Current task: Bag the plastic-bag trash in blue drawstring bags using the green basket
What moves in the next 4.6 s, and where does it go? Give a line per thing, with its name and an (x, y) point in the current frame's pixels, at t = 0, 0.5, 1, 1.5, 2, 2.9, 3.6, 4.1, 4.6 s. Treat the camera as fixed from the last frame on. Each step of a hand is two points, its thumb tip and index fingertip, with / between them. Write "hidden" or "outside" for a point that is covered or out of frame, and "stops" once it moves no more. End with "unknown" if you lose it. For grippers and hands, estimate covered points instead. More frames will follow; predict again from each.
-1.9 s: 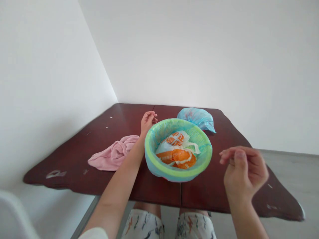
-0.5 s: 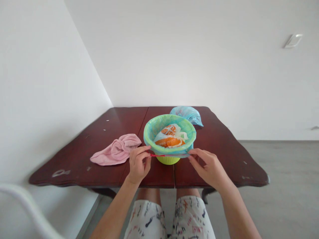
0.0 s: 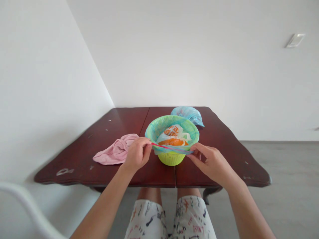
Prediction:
blue drawstring bag with orange-white trash: (172, 135) (175, 134) (173, 134) (172, 133) (170, 135) (171, 132) (174, 131) (178, 132) (178, 129)
left hand: (150, 143)/(151, 147) (159, 149)/(158, 146) (146, 132)/(147, 131) (138, 127)/(145, 127) (142, 127)/(144, 128) (139, 110)/(146, 116) (144, 99)/(149, 103) (158, 109)/(154, 114) (161, 111)/(156, 114)
right hand: (190, 154)/(191, 155) (204, 145)/(202, 143) (203, 131)/(201, 131) (194, 127)/(195, 129) (192, 134)/(191, 133) (198, 124)/(204, 116) (197, 117)/(204, 112) (192, 120)/(197, 119) (197, 114)/(200, 115)

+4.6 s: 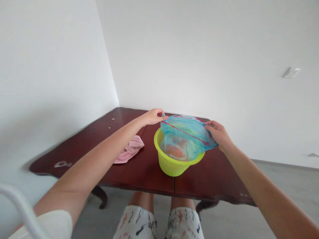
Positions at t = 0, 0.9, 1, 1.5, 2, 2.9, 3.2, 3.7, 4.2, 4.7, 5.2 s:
blue drawstring bag with orange-white trash: (184, 137) (179, 139) (178, 139) (178, 136) (181, 136) (183, 149) (181, 151) (180, 148) (178, 148) stops
left hand: (170, 118)/(164, 120) (161, 118)/(162, 114) (159, 117)/(159, 113) (144, 112)/(142, 109) (138, 109)/(137, 111) (203, 141)/(208, 109) (203, 128)/(204, 132) (193, 113)/(199, 114) (185, 98)/(187, 108) (189, 117)/(192, 121) (187, 120)/(200, 119)
right hand: (202, 125)/(204, 127) (186, 128)/(188, 127) (187, 129)/(188, 127) (203, 114)/(213, 122) (214, 121)/(221, 128) (197, 120)/(197, 127) (195, 122)/(193, 124) (191, 121)/(193, 122) (185, 136)/(182, 138) (192, 115)/(183, 134) (191, 114)/(179, 119)

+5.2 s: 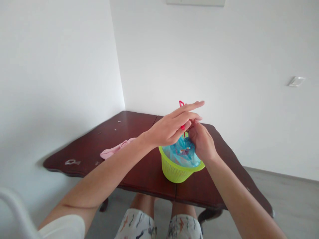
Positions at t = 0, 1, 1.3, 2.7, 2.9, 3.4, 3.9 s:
blue drawstring bag with orange-white trash: (181, 151) (184, 151) (186, 151) (182, 152) (185, 151) (182, 151) (182, 143)
left hand: (191, 125)/(202, 124) (168, 132)/(178, 137) (184, 153)/(178, 135) (182, 155)/(196, 144) (177, 145)/(183, 138) (177, 140)/(179, 136) (183, 125)/(178, 118)
right hand: (194, 119)/(183, 123) (202, 122)/(203, 128) (215, 120)/(209, 131) (182, 147)/(182, 147) (190, 145)/(193, 140) (210, 195)/(213, 188) (204, 192)/(205, 185)

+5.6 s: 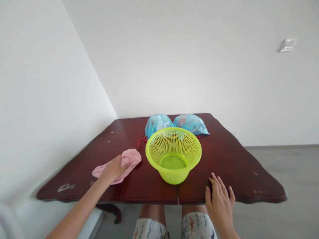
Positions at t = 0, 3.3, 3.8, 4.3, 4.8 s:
green plastic basket: (174, 155) (175, 161) (174, 160) (172, 157) (180, 152)
pink towel: (120, 165) hidden (173, 169) (168, 142) (123, 156)
left hand: (128, 164)/(124, 159) (163, 174)/(150, 167) (164, 172)/(151, 166) (164, 163)/(156, 139) (142, 159)/(140, 134)

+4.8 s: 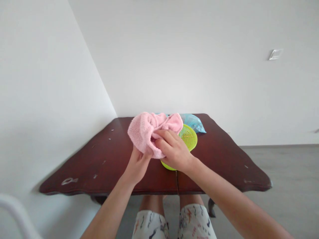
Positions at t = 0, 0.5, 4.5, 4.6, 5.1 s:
blue drawstring bag with pale trash: (192, 122) (192, 122) hidden (190, 124) (199, 131)
pink towel: (151, 131) (110, 139) (117, 150) stops
left hand: (151, 147)/(147, 127) (113, 145)/(101, 136) (149, 135)/(150, 136) stops
right hand: (160, 146)/(152, 142) (177, 149)/(173, 132) unknown

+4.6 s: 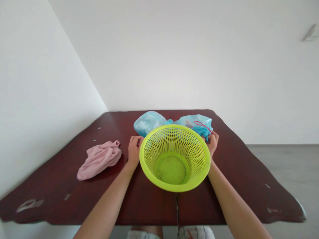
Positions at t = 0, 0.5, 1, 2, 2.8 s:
blue drawstring bag with orange-white trash: (150, 123) (149, 123) (146, 129) (146, 136) (146, 136)
blue drawstring bag with pale trash: (195, 125) (206, 135) (218, 153) outside outside
left hand: (142, 140)/(144, 141) (144, 141)/(145, 141) (114, 150)/(123, 154) (181, 230)/(173, 231) outside/(182, 232)
right hand: (203, 136)/(208, 142) (220, 134)/(227, 141) (234, 160)/(241, 161) outside outside

